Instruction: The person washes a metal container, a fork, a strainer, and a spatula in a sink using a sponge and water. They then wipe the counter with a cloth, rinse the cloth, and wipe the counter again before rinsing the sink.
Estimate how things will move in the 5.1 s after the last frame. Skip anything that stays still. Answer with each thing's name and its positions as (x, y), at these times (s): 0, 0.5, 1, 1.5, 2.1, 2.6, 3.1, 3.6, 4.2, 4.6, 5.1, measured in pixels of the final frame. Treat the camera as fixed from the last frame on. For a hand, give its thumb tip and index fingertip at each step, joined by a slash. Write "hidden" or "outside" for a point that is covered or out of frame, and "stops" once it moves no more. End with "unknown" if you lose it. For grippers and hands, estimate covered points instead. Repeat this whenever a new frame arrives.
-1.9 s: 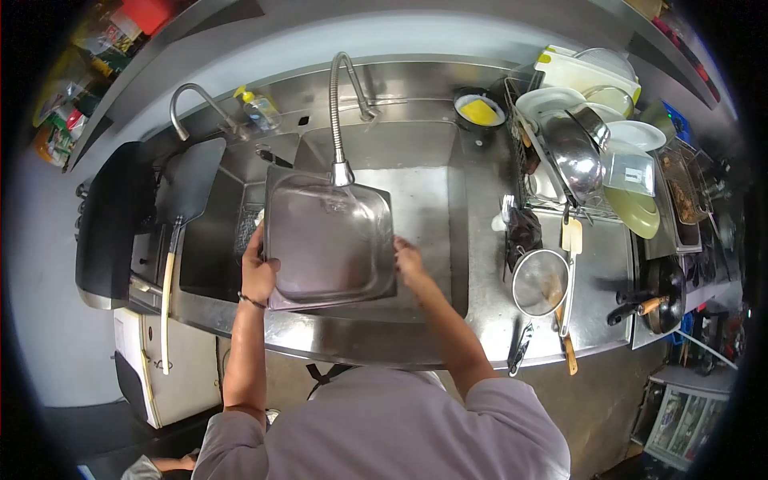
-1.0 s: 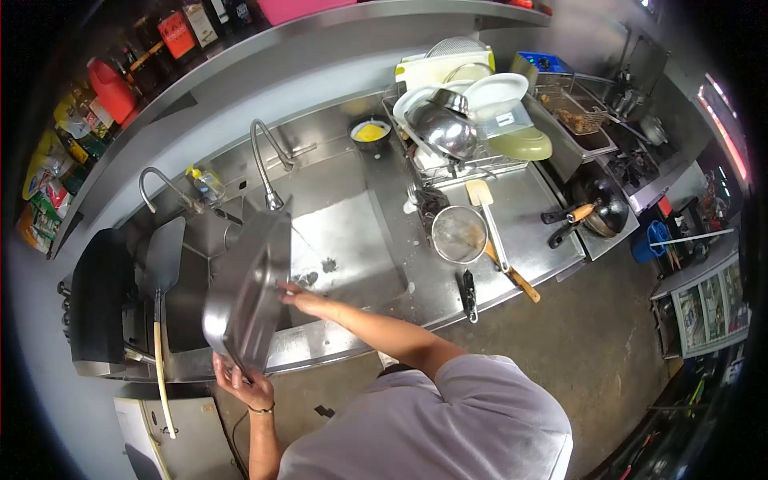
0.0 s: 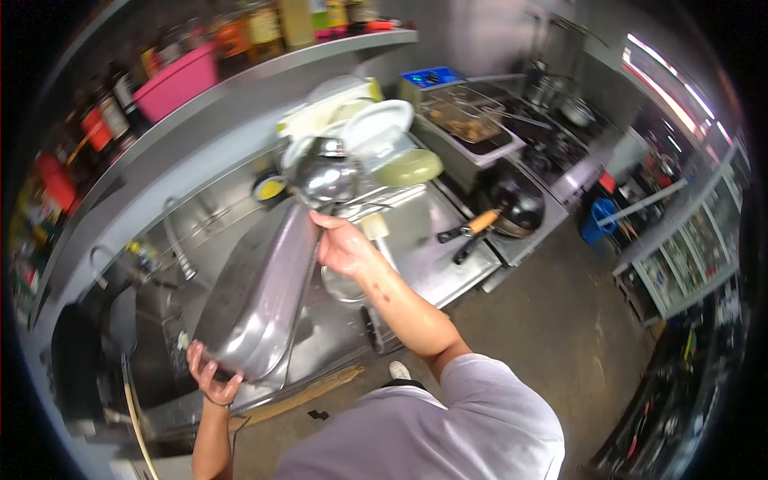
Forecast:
square stainless steel container: (260, 294) (449, 219) (485, 223) (469, 213) (461, 222) (458, 220) (448, 228) (521, 198) (527, 191) (529, 190) (533, 185)
round mesh strainer with black handle: (344, 281) (344, 281) (344, 281) (349, 273) (312, 283) (322, 276) (340, 253) (330, 255) (324, 257) (323, 256) (318, 263)
cream rubber spatula with white handle: (380, 240) (380, 240) (380, 240) (380, 240) (365, 261) (370, 262) (376, 249) (367, 260) (363, 264) (360, 265) (355, 272)
wooden spatula: (408, 297) (408, 297) (408, 297) (408, 297) (408, 297) (408, 297) (391, 297) (341, 318) (332, 317) (330, 319) (324, 324)
left hand: (240, 374)/(216, 366) (396, 255)/(398, 241) (419, 247)/(437, 228) (397, 272)/(366, 250) (347, 299)/(335, 288) (366, 284)/(322, 301) (393, 281)/(339, 279) (348, 289)/(330, 284) (342, 290)/(325, 278) (340, 293)/(321, 278) (334, 300)/(311, 281)
right hand: (315, 210)/(300, 213) (523, 206)/(512, 197) (541, 240)/(533, 230) (529, 226)/(522, 217) (524, 232)/(512, 228) (524, 231)/(512, 226) (514, 237)/(501, 231) (578, 222)/(569, 212) (564, 208)/(555, 205) (567, 201)/(557, 205) (565, 189)/(558, 200)

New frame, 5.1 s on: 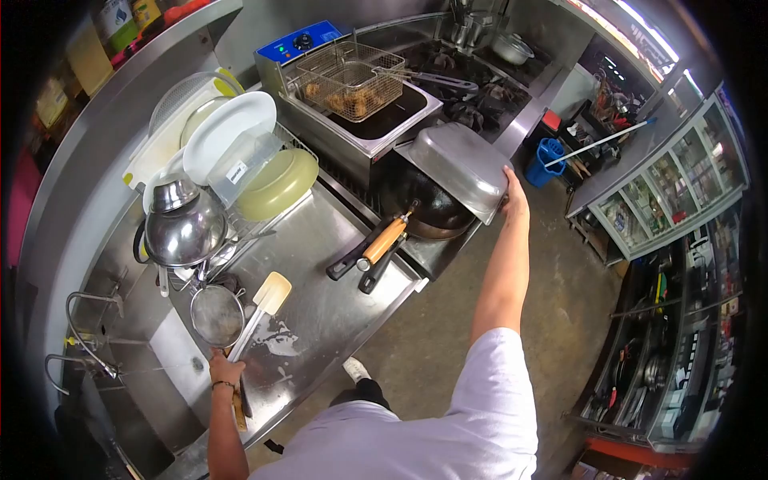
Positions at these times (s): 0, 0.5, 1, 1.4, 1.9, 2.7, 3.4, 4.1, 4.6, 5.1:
round mesh strainer with black handle: (217, 316) (196, 322) (148, 391) (144, 397) (137, 372) (146, 380) (156, 369) (147, 359) stops
cream rubber spatula with white handle: (258, 314) (244, 326) (169, 372) (153, 378) (149, 353) (142, 364) (188, 371) (210, 381) stops
wooden spatula: (238, 398) (207, 429) (187, 449) (158, 447) (131, 443) (112, 416) hidden hidden hidden hidden
left hand: (241, 364)/(213, 347) (213, 364)/(199, 359) (177, 414)/(170, 418) (172, 418)/(171, 422) (161, 396)/(157, 396) (167, 393)/(160, 391) (161, 376)/(159, 370) (158, 365)/(160, 363) (152, 370)/(150, 367) (149, 382)/(134, 370)
right hand: (506, 164)/(497, 175) (521, 210)/(521, 212) (286, 345)/(295, 303) (206, 411)/(191, 377) (144, 355)/(144, 350) (148, 385)/(148, 379) (186, 379)/(185, 374) (215, 389)/(205, 381) stops

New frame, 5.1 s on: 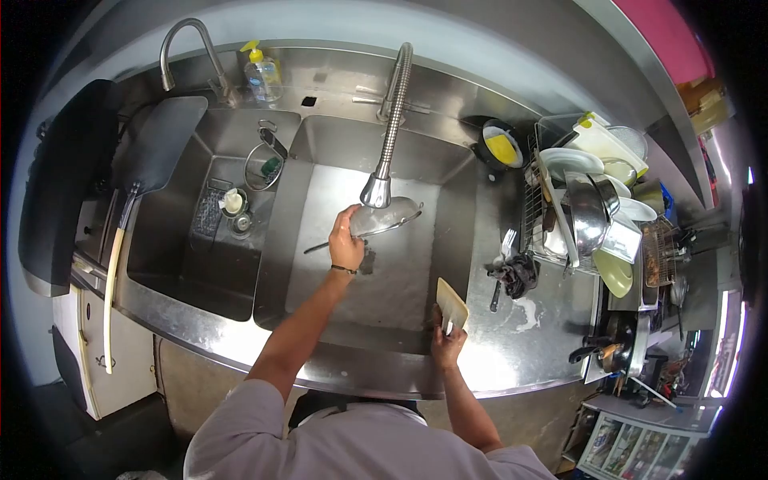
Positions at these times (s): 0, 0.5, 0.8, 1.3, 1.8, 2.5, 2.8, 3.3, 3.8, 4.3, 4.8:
round mesh strainer with black handle: (385, 216) (380, 200) (401, 206) (371, 221) (339, 199) (379, 211) (375, 229) (353, 207) (361, 188) (311, 222) (330, 225)
cream rubber spatula with white handle: (450, 313) (451, 313) (451, 313) (451, 312) (451, 312) (452, 312) (451, 312) (450, 312) (425, 277) (372, 216) (378, 206)
wooden spatula: hidden hidden hidden hidden hidden hidden hidden hidden hidden (345, 273) (350, 243)
left hand: (350, 234)/(356, 205) (347, 217)/(350, 189) (366, 219)/(367, 195) (339, 221)/(352, 221) (362, 225)/(364, 213) (386, 240)/(380, 245) (369, 230)/(376, 223) (358, 234)/(366, 229) (357, 206)/(365, 225) (323, 245)/(320, 249) (350, 265)/(342, 259)
right hand: (435, 322)/(440, 316) (437, 322)/(442, 318) (436, 323)/(439, 317) (437, 324)/(440, 318) (436, 320)/(441, 317) (436, 321)/(441, 318) (436, 320)/(440, 317) (438, 324)/(442, 317) (414, 298)/(417, 293) (351, 237)/(349, 238) (368, 239)/(375, 222)

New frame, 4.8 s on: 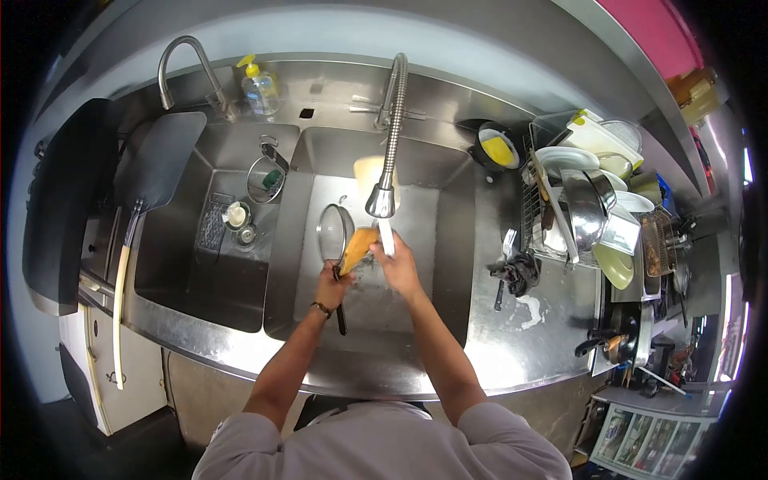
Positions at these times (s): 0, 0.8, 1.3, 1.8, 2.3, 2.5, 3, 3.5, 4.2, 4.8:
round mesh strainer with black handle: (335, 234) (369, 221) (397, 195) (625, 167) (616, 167) stops
cream rubber spatula with white handle: (380, 214) (382, 237) (412, 220) (637, 197) (626, 193) (621, 189) (645, 178) (540, 191) (551, 203) (544, 179)
wooden spatula: (355, 251) (388, 217) (436, 183) (647, 175) (634, 162) (633, 165) (652, 147) (559, 174) (544, 205) (537, 190)
left hand: (356, 273)/(348, 267) (374, 241)/(378, 239) (395, 239)/(394, 220) (373, 275)/(373, 269) (373, 282)/(372, 278) (378, 287)/(376, 281) (374, 288)/(372, 284) (376, 290)/(374, 286) (382, 289)/(381, 283) (561, 212)/(542, 201)
right hand: (373, 246)/(378, 229) (376, 282)/(378, 262) (440, 279)/(454, 249) (631, 245)/(638, 234) (630, 230)/(644, 220) (628, 217)/(633, 220) (655, 215)/(661, 205) (575, 223)/(576, 222) (566, 203)/(583, 198) (556, 196)/(564, 195)

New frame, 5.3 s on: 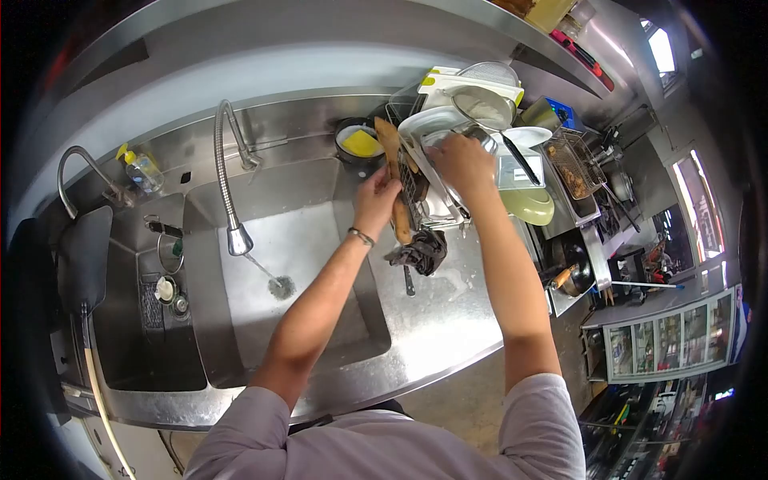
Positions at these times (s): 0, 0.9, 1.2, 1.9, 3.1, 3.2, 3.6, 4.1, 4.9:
wooden spatula: (395, 180) (417, 178) stops
metal fork: (406, 269) (406, 269) (407, 257) (279, 285) (267, 295) (273, 295) (279, 280) (269, 292) (286, 269)
dark gray cloth: (419, 252) (418, 255) (478, 291) (322, 253) (503, 271) (487, 249) (400, 239) (371, 239) (399, 329)
left hand: (395, 177)/(397, 172) (387, 189)/(377, 182) (406, 233)/(390, 220) (274, 256)/(277, 252) (269, 268)/(273, 270) (278, 267)/(281, 270) (274, 253)/(276, 251) (270, 260)/(275, 267) (286, 237)/(289, 241)
right hand: (437, 151)/(448, 151) (432, 266)/(433, 248) (489, 291)/(502, 283) (331, 257)/(327, 238) (497, 274)/(510, 265) (481, 252)/(492, 241) (397, 249)/(401, 231) (358, 259)/(349, 247) (398, 344)/(390, 329)

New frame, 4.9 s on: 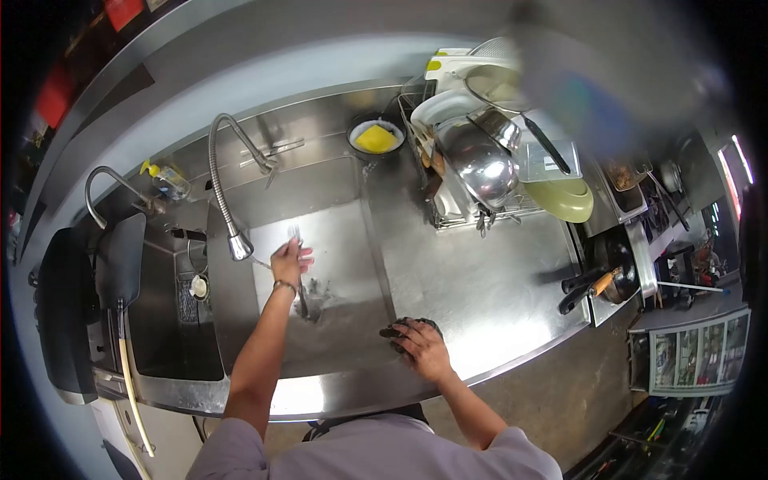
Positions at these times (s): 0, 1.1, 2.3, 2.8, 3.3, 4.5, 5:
dark gray cloth: (412, 336) (413, 326) (268, 281) (264, 273) (272, 289) (534, 236) (537, 329)
left hand: (297, 240)/(302, 243) (354, 171)/(355, 156) (263, 254)/(262, 256) (265, 270)/(263, 274) (257, 283)/(258, 282) (327, 344)/(328, 341) (313, 346)/(313, 344)
right hand: (407, 353)/(398, 337) (409, 342)/(401, 323) (250, 283)/(251, 280) (261, 294)/(271, 280) (282, 299)/(285, 279) (533, 226)/(547, 217) (531, 331)/(549, 325)

